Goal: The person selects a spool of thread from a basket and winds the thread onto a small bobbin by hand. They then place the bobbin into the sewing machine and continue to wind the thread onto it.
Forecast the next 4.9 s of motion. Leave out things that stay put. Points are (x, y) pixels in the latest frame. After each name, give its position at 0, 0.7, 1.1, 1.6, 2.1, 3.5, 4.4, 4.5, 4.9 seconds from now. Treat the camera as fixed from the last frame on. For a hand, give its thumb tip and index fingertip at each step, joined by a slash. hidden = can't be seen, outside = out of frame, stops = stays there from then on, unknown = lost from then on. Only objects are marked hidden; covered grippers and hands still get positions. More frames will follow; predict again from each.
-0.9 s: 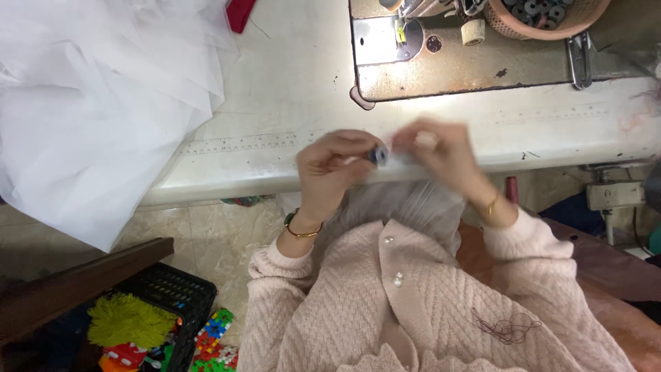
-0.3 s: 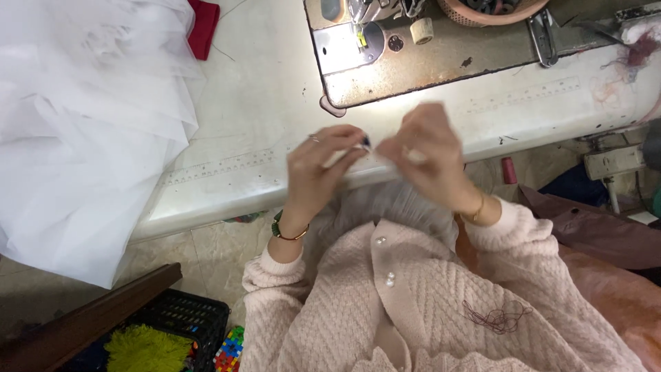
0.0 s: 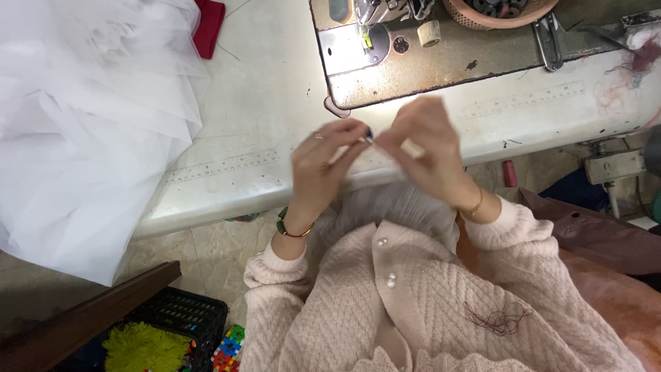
small metal bobbin with dark blue thread: (369, 135) (374, 138) (340, 139) (368, 139) (357, 120) (356, 122) (388, 164) (371, 153) (357, 121)
left hand: (370, 143)/(364, 132) (373, 146)/(370, 137) (350, 152)/(339, 134) (372, 145)/(366, 133) (364, 127)/(357, 116) (359, 128)/(352, 118) (382, 166)/(381, 154) (373, 160)/(369, 145) (363, 132)/(358, 120)
right hand: (373, 143)/(374, 142) (372, 99)/(375, 101) (367, 159)/(364, 154) (374, 144)/(376, 145) (368, 128)/(368, 130) (362, 131)/(363, 132) (390, 119)/(390, 121) (376, 124)/(376, 126) (372, 131)/(375, 132)

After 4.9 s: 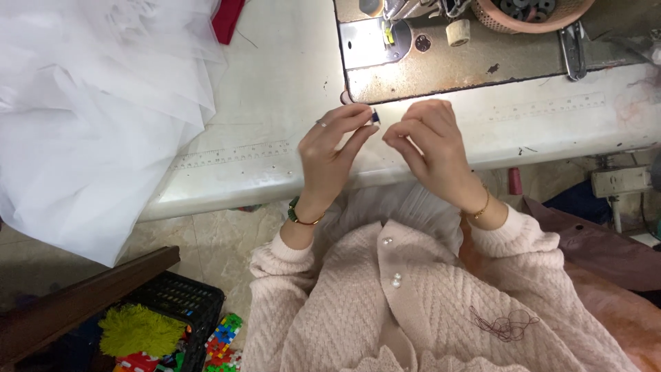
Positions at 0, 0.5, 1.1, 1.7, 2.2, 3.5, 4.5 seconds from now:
small metal bobbin with dark blue thread: (375, 118) (372, 165) (378, 136) (369, 102) (370, 152) (362, 133) (395, 151)
left hand: (380, 129)/(376, 117) (371, 173)/(365, 155) (381, 145)/(376, 133) (372, 111)/(366, 101) (367, 159)/(362, 146) (366, 146)/(360, 133) (394, 162)/(391, 150)
right hand: (388, 129)/(391, 130) (391, 116)/(390, 112) (380, 145)/(380, 147) (377, 118)/(379, 119) (389, 101)/(384, 100) (384, 171)/(378, 170) (395, 82)/(399, 93)

